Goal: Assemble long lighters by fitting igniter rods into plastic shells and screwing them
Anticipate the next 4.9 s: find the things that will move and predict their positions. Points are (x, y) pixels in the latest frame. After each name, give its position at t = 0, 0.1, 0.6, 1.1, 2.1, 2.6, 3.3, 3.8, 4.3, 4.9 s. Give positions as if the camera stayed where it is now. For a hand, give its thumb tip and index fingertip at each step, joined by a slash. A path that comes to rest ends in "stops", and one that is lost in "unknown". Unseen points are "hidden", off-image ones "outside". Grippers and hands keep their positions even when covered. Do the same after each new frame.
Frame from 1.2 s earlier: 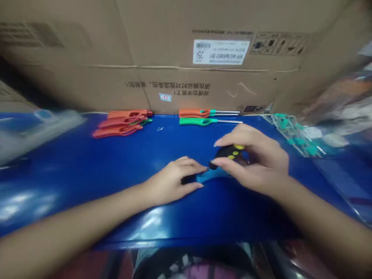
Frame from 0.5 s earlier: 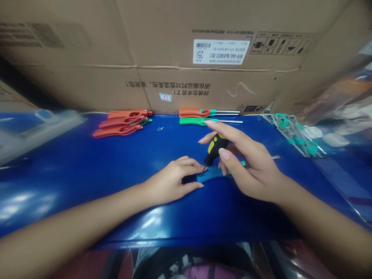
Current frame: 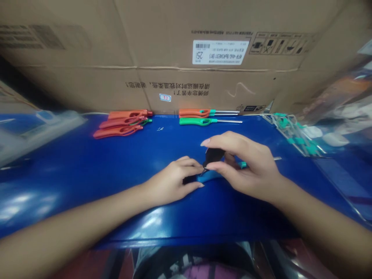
black and yellow screwdriver: (214, 157) (221, 157) (213, 159) (232, 143) (269, 138) (269, 141) (270, 144) (267, 136) (264, 129) (268, 127)
blue long lighter: (213, 174) (212, 175) (212, 175) (217, 170) (214, 161) (202, 118) stops
left hand: (203, 185)/(208, 176) (203, 185)/(208, 176) (205, 186)/(208, 178) (205, 184)/(213, 170) (198, 165)/(203, 157) (191, 121)/(192, 116) (188, 119)/(191, 112) (188, 127)/(193, 124) (196, 128)/(200, 122) (190, 135)/(199, 123)
right hand: (211, 163)/(202, 148) (209, 162)/(207, 149) (212, 166)/(201, 150) (218, 152)/(225, 130) (273, 147)/(266, 143) (247, 134)/(246, 133) (228, 143)/(224, 136) (241, 139)/(239, 131) (258, 132)/(257, 131) (263, 132)/(261, 126)

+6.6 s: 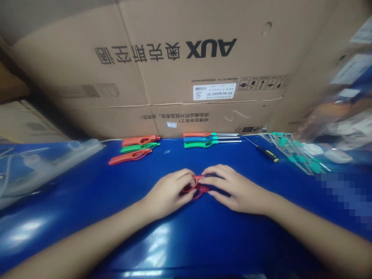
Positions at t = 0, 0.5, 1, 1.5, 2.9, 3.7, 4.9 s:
red lighter shell half: (192, 182) (187, 187) (186, 189) (200, 180) (202, 178) stops
red lighter shell half: (194, 190) (186, 193) (190, 196) (201, 188) (204, 195) stops
left hand: (196, 191)/(193, 192) (190, 199)/(193, 175) (179, 197)/(179, 185) (192, 189)/(195, 176) (193, 192)/(195, 185) (191, 189)/(195, 184) (191, 204)/(197, 186)
right hand: (212, 193)/(199, 184) (217, 184)/(212, 185) (213, 199)/(202, 190) (216, 188)/(224, 186) (221, 187)/(218, 186) (220, 187)/(217, 186) (219, 183)/(218, 183)

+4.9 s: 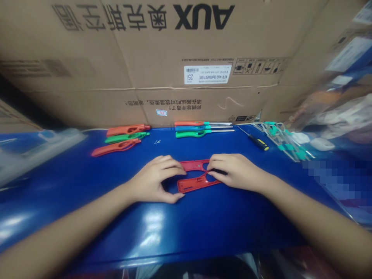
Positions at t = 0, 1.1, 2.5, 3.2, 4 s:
red lighter shell half: (194, 165) (188, 160) stops
metal igniter rod with wires: hidden hidden (216, 156) (205, 175) (202, 176)
left hand: (181, 194)/(187, 176) (180, 188)/(187, 175) (181, 184)/(188, 173) (186, 179)/(191, 174) (188, 182)/(187, 178)
right hand: (210, 173)/(209, 173) (228, 147)/(225, 148) (214, 159)/(216, 159) (206, 178)/(200, 177) (207, 179)/(201, 175)

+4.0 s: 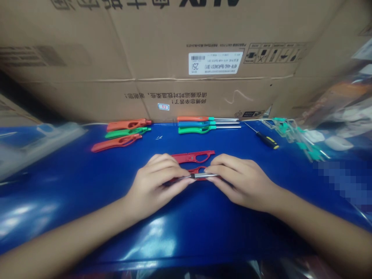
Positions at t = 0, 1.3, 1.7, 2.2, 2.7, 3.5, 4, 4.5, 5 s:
metal igniter rod with wires: (207, 176) (202, 179) (200, 182) (201, 197) (213, 173) (228, 174) (227, 168) (223, 173) (223, 172)
left hand: (191, 182)/(190, 178) (192, 185)/(196, 180) (196, 187)/(197, 186) (202, 192)/(202, 203) (196, 208)/(202, 165) (192, 175)/(198, 169) (195, 180)/(198, 167) (192, 178)/(199, 171) (195, 177)/(199, 166)
right hand: (212, 180)/(205, 175) (208, 181)/(202, 176) (206, 182)/(205, 179) (204, 199)/(211, 196) (214, 175)/(216, 176) (222, 178)/(235, 178) (223, 171)/(233, 170) (219, 176)/(229, 176) (218, 176)/(227, 177)

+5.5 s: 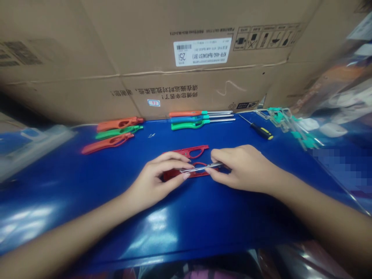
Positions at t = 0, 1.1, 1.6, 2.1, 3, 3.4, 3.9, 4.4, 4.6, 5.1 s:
metal igniter rod with wires: (215, 165) (214, 167) (222, 166) (224, 167) (222, 168) (221, 168) (221, 170) (213, 169) (212, 168) (210, 172)
left hand: (187, 175)/(194, 168) (185, 177)/(192, 172) (185, 170)/(191, 166) (187, 172)/(192, 168) (187, 177)/(192, 171) (184, 180)/(191, 174) (186, 182)/(190, 174) (182, 178)/(187, 172) stops
right hand: (210, 168)/(220, 168) (210, 170)/(220, 171) (219, 169)/(230, 169) (222, 171)/(232, 172) (220, 171)/(232, 172) (219, 172)/(230, 173) (220, 173)/(229, 174) (216, 168)/(225, 173) (215, 167)/(223, 172) (222, 169)/(218, 174)

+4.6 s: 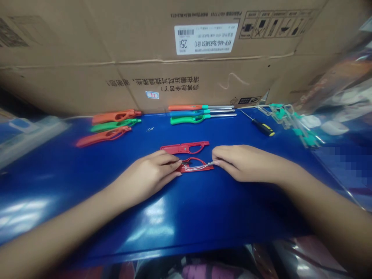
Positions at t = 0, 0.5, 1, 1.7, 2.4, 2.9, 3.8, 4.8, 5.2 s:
metal igniter rod with wires: (212, 164) (209, 167) (220, 165) (219, 162) (213, 164) (215, 168) stops
left hand: (179, 174)/(185, 166) (180, 173)/(185, 167) (180, 173)/(184, 166) (184, 177)/(191, 162) (188, 179)/(194, 170) (186, 177)/(192, 170) (184, 179)/(194, 175) stops
right hand: (215, 163)/(223, 168) (222, 165)/(218, 170) (211, 169)/(215, 165) (209, 164)/(207, 162) (199, 164)/(200, 169) (206, 173)/(207, 172) (204, 175)/(212, 177) (205, 171)/(202, 175) (206, 170)/(205, 175)

